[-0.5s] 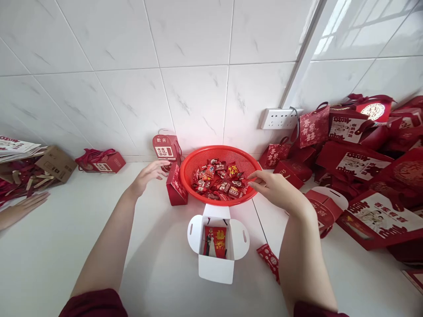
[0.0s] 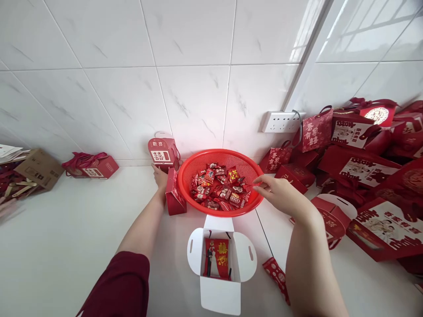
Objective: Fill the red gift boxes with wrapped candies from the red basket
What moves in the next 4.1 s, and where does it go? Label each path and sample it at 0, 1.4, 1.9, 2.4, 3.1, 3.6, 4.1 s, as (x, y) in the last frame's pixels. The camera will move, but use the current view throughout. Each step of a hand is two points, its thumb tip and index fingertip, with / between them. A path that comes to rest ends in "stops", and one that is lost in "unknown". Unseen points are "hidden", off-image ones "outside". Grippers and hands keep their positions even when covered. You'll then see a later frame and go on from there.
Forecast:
stacked red gift boxes with double-happiness print: (163, 154) (138, 157) stops
small triangular red gift box: (174, 193) (174, 193) (171, 184) (172, 181) (164, 163) (156, 164) (157, 162)
left hand: (173, 169)/(155, 164) (151, 176)/(132, 175) (170, 197)/(171, 191) (183, 197)/(164, 185) (168, 173)/(159, 173) (161, 175)/(154, 175) (164, 174)/(157, 173)
right hand: (255, 185)/(253, 187) (257, 184)/(256, 185) (265, 187)/(262, 188) (276, 186)/(274, 185) (273, 185)/(271, 184) (268, 188)/(265, 185) (266, 191)/(262, 189)

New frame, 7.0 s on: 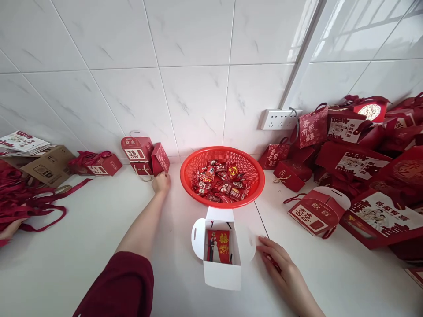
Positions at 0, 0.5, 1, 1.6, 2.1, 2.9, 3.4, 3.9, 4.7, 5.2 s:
small triangular red gift box: (160, 160) (156, 160) (173, 158) stops
red snack packet with white dots: hidden hidden hidden (294, 268) (393, 313) (221, 249) (223, 248) (222, 244) (222, 246) (221, 248)
left hand: (170, 174)/(165, 172) (160, 171)/(151, 170) (180, 173)/(169, 169) (183, 208)/(180, 197) (203, 247)/(201, 211) (212, 276)/(200, 221) (209, 264)/(211, 218) (207, 262)/(213, 229) stops
right hand: (266, 257)/(257, 250) (266, 256)/(257, 251) (268, 255)/(259, 239) (289, 241)/(273, 231) (369, 251)/(334, 228) (257, 223)/(249, 212) (233, 190)/(235, 192) (225, 191)/(224, 187) (225, 200)/(224, 197) (225, 199)/(225, 196)

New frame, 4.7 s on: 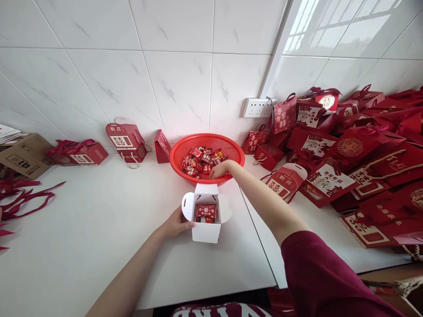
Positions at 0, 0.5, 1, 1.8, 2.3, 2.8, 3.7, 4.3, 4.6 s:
red gift box with round gold emblem and white lining: (206, 214) (207, 215) (207, 215) (210, 224) (206, 215) (207, 212) (205, 221) (203, 221) (203, 223)
red snack packet with white dots: (206, 211) (206, 212) (205, 213) (207, 221) hidden hidden hidden hidden hidden
small red wrapped candy: hidden hidden hidden (253, 186) (218, 204) (206, 217) (204, 224) hidden hidden
left hand: (195, 223)/(199, 203) (195, 224)/(199, 203) (194, 224)/(198, 203) (203, 250)/(195, 209) (201, 236)/(193, 204) (196, 229)/(194, 199) (187, 222)/(175, 195) (192, 215)/(195, 202) (201, 227)/(204, 212)
right hand: (210, 181)/(210, 179) (210, 180)/(210, 178) (199, 180)/(200, 177) (249, 187)/(252, 183) (229, 208)/(225, 199) (237, 199)/(231, 194) (222, 232)/(221, 192) (212, 223)/(203, 210) (214, 216)/(203, 208)

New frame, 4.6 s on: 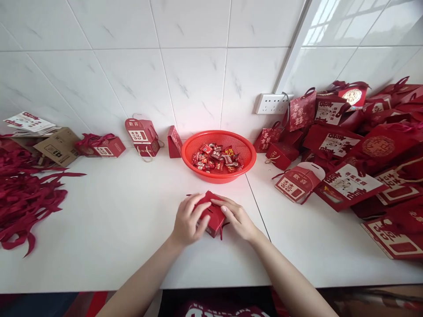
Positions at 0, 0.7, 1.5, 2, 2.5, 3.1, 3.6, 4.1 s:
red gift box with round gold emblem and white lining: (211, 214) (142, 179) (145, 165) (145, 165) (145, 165) (145, 165) (144, 163) (133, 157)
left hand: (209, 216)/(212, 202) (149, 181)/(138, 171) (143, 151)/(132, 141) (147, 133)/(137, 128) (151, 121)/(134, 115) (147, 124)/(141, 124) (153, 162)/(127, 146) (144, 162)/(113, 151)
right hand: (223, 207)/(212, 199) (218, 221)/(210, 204) (219, 217)/(212, 200) (220, 214)/(212, 199) stops

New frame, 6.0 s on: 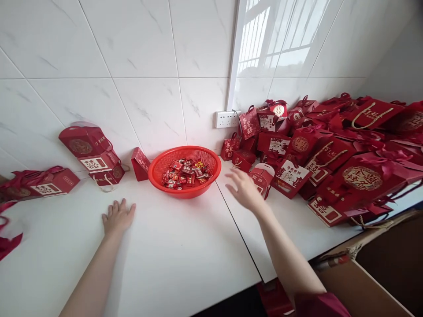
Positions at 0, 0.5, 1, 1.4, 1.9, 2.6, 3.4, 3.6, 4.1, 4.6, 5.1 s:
red gift box with double-happiness print and white flaps: (262, 180) (242, 192) (191, 229) (193, 228) (192, 221) (192, 221) (194, 225) (194, 227) (195, 228) (204, 237) (199, 232)
left hand: (135, 203)/(124, 199) (142, 209)/(138, 204) (185, 236)/(191, 220) (188, 248)/(188, 215) (190, 239)/(191, 243) (195, 241)/(194, 220) (182, 228)/(169, 235) (179, 228)/(167, 236) (193, 242)/(191, 239) (201, 252)/(196, 253) (195, 251)/(190, 213)
right hand: (228, 185)/(226, 177) (254, 180)/(246, 180) (199, 235)/(195, 236) (198, 243)/(194, 233) (196, 239)/(196, 239) (202, 218)/(204, 215) (204, 214)/(210, 223) (202, 214)/(206, 227) (201, 212)/(209, 219) (201, 216)/(198, 215) (199, 210)/(195, 216)

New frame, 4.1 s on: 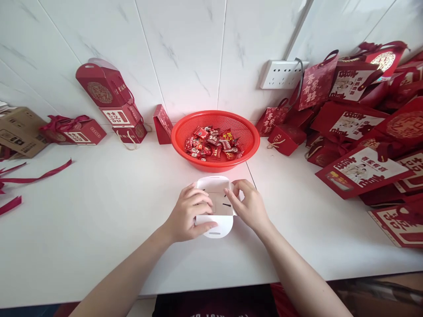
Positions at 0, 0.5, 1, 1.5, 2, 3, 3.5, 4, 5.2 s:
red gift box with double-happiness print and white flaps: (215, 203) (224, 214) (220, 209) (207, 188) (206, 188) (208, 190) (207, 190) hidden (210, 195)
red candy packet with black and white print: hidden hidden hidden hidden hidden hidden (197, 136) (217, 144) (210, 155)
left hand: (216, 222)/(212, 216) (224, 234)/(217, 233) (216, 229)/(214, 188) (207, 204)/(195, 166) (205, 207)/(200, 168) stops
right hand: (228, 189)/(235, 198) (226, 194)/(221, 191) (225, 186)/(219, 191) (221, 140)/(221, 141) (203, 137)/(203, 133) (197, 143)/(197, 141) (199, 141)/(200, 133) (215, 151)/(217, 143) (209, 147)/(211, 155)

